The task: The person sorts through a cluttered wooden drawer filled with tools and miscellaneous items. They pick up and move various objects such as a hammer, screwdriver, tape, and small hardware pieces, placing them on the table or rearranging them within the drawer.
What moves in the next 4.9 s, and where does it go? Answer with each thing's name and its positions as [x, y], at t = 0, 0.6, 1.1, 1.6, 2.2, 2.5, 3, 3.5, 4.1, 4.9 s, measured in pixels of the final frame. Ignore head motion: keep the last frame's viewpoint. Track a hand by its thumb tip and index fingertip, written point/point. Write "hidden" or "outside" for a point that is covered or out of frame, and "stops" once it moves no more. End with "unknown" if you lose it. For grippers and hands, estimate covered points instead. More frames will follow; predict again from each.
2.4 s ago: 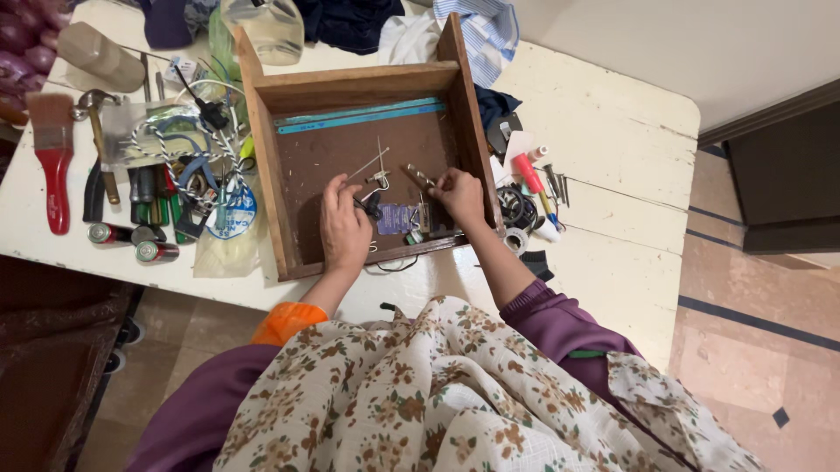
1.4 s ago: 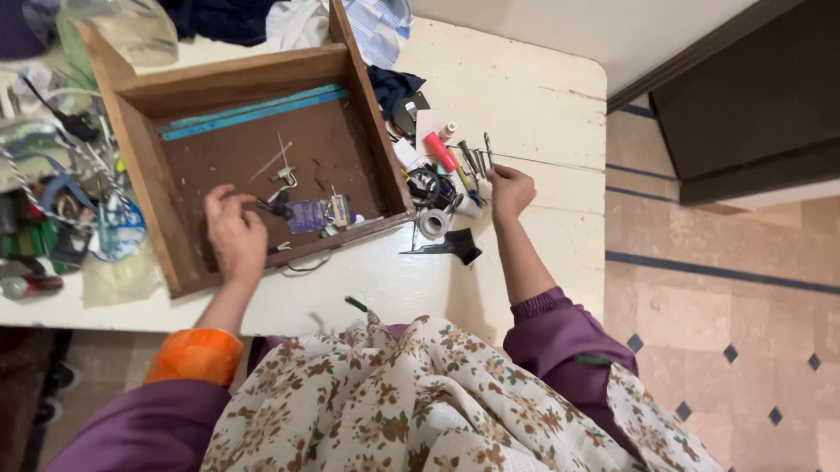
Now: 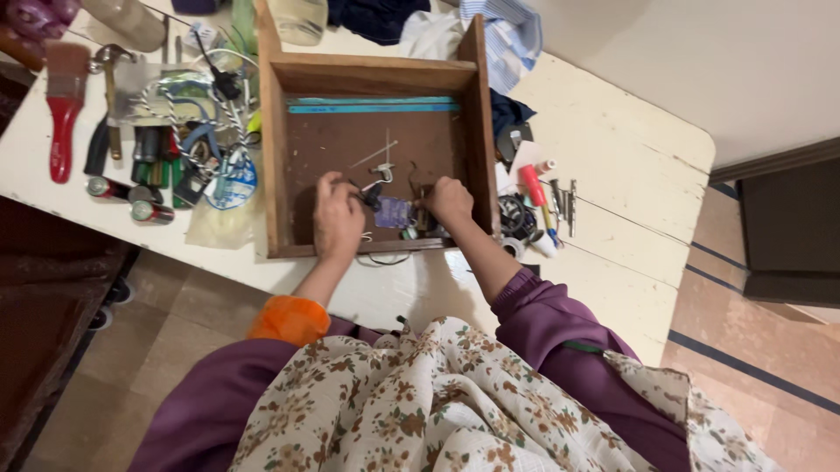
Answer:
short silver nail: hidden [457, 162] [577, 200] [587, 197] hidden hidden hidden hidden hidden hidden
small green-capped bottle: [409, 232] [409, 232] [409, 232] [409, 232] [409, 232] [411, 216] [414, 186] [426, 176] [558, 197] [555, 192]
right hand: [417, 206]/[437, 198] [460, 163]/[454, 170] [572, 198]/[574, 200] [599, 193]/[600, 196] [411, 203]/[420, 191] [401, 241]/[420, 221] [430, 181]/[413, 177] [435, 178]/[428, 162] [555, 201]/[566, 189] [481, 172]/[478, 158]

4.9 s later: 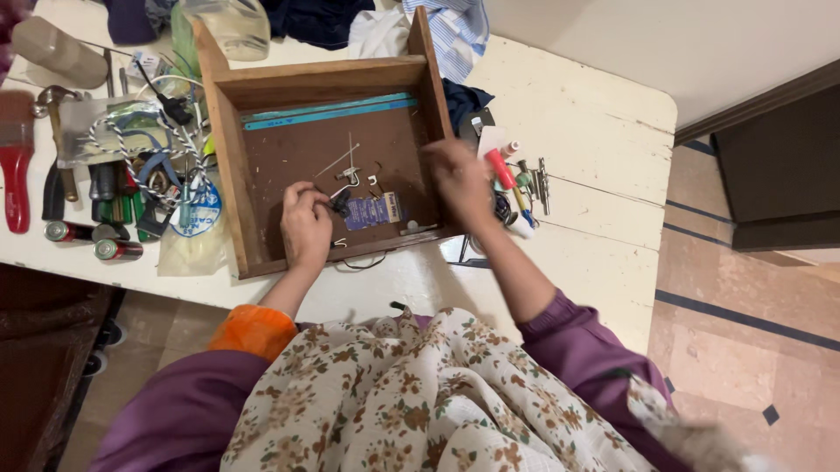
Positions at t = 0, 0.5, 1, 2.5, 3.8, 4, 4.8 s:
purple fuse wire card: [371, 211] [371, 211] [372, 213] [487, 172] [477, 170] stops
small black plastic part: [340, 203] [340, 203] [340, 203] [340, 203] [346, 204] [346, 198] [464, 134]
right hand: [438, 163]/[432, 148] [386, 218]/[398, 185] [388, 215]/[390, 197] [494, 175]/[494, 172] [352, 214]/[334, 179] [354, 207]/[340, 183] [448, 141]/[460, 123]

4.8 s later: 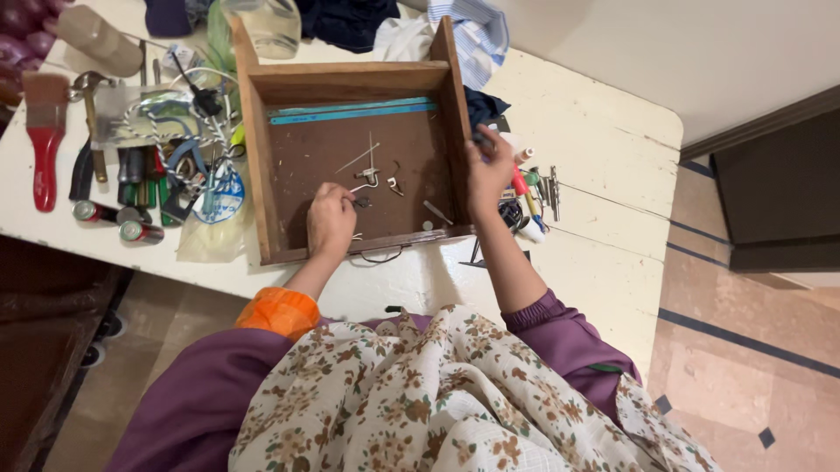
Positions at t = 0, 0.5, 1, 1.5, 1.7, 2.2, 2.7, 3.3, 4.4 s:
small black plastic part: [484, 142] [509, 167] hidden hidden hidden hidden hidden hidden hidden
small metal latch: [367, 173] [367, 173] [367, 173] [376, 175] [379, 176] [407, 162] [539, 218] [528, 237] hidden
long thin metal pin: [371, 149] [371, 149] [371, 149] [371, 149] [371, 149] [371, 149] [371, 149] [371, 149] [380, 168]
right hand: [468, 147]/[480, 131] [502, 174]/[512, 162] [505, 149]/[507, 143] [381, 185]/[375, 169] [379, 189]/[378, 174] [398, 165]/[408, 164] [536, 211]/[542, 216] [525, 238]/[535, 242] [391, 216]/[380, 186]

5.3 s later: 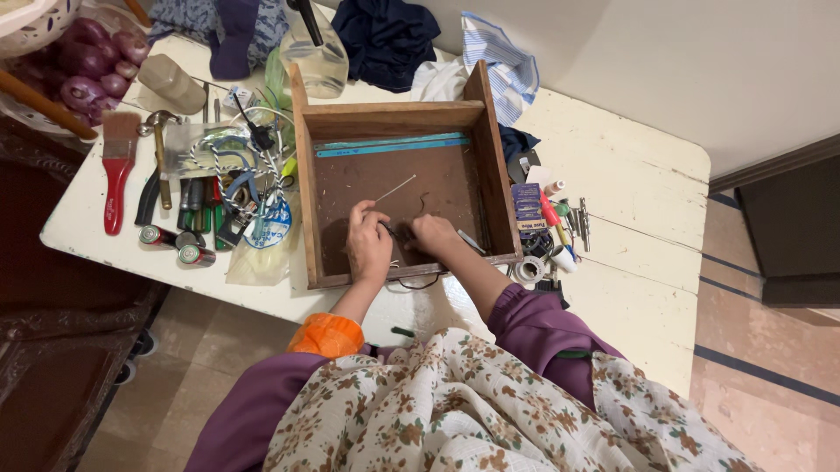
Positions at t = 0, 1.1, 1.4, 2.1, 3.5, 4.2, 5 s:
long thin metal pin: hidden [462, 225] [496, 248] [536, 267] hidden hidden hidden
bunch of dark nails: [388, 229] [388, 229] [388, 229] [388, 229] [399, 231] [404, 229] [409, 226]
left hand: [378, 226]/[385, 223] [391, 232]/[400, 229] [393, 230]/[401, 227] [387, 237]/[393, 234] [389, 242]/[380, 213] [396, 245]/[395, 215] [370, 241]/[369, 220]
right hand: [409, 249]/[409, 232] [475, 209]/[475, 208] [526, 231]/[525, 231] [561, 253]/[556, 254] [404, 254]/[395, 240] [394, 246]/[408, 231] [420, 223]/[413, 223]

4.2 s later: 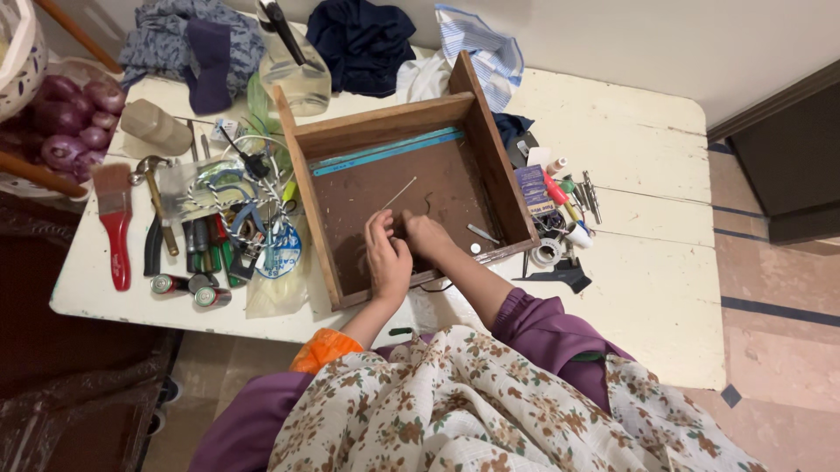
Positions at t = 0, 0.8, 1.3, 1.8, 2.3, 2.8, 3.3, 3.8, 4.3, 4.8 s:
bunch of dark nails: [403, 223] [407, 219] [466, 196] [560, 214] hidden hidden hidden hidden hidden hidden
small red-tipped indicator lamp: hidden [380, 274] [380, 274] [380, 274] [380, 274] [380, 274] [380, 274] [380, 274] [360, 271] [359, 257]
bent brown wire scrap: [428, 202] [428, 202] [428, 202] [428, 202] [428, 202] [397, 209] [406, 196] [368, 242] hidden hidden
left hand: [394, 239]/[389, 210] [368, 240]/[364, 219] [368, 239]/[369, 223] [350, 239]/[353, 228] [329, 242]/[333, 230] [320, 246]/[325, 232] stops
right hand: [394, 240]/[407, 224] [416, 213]/[410, 215] [474, 191]/[469, 188] [559, 222]/[563, 219] [516, 175]/[519, 170] [409, 211]/[398, 200] [407, 202]/[410, 195] [373, 247]/[367, 239] [374, 269]/[365, 260] [385, 258]/[371, 261]

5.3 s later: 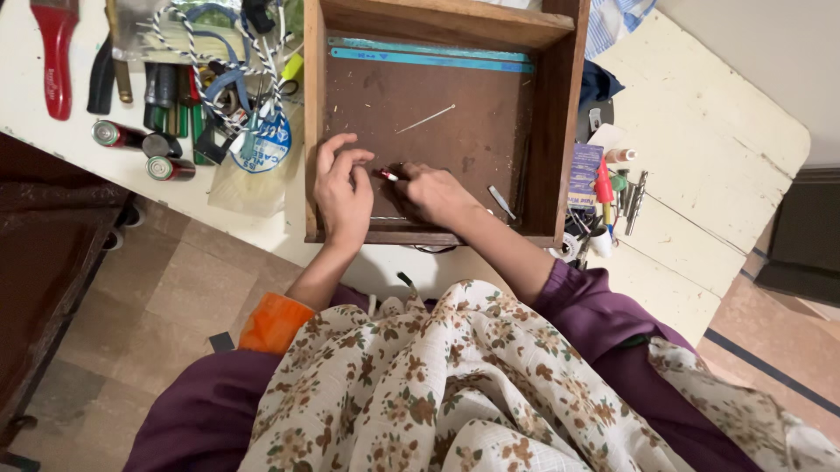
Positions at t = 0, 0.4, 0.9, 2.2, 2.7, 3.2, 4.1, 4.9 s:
small red-tipped indicator lamp: [390, 176] [391, 172] hidden [651, 213] [654, 213] [648, 213] [636, 213] [636, 213]
right hand: [404, 204]/[397, 187] [402, 202]/[390, 181] [395, 184]/[397, 180] [639, 226]/[643, 229] [643, 230]/[646, 223] [662, 222]/[666, 217] [479, 198]/[486, 173] [417, 164]/[422, 147]

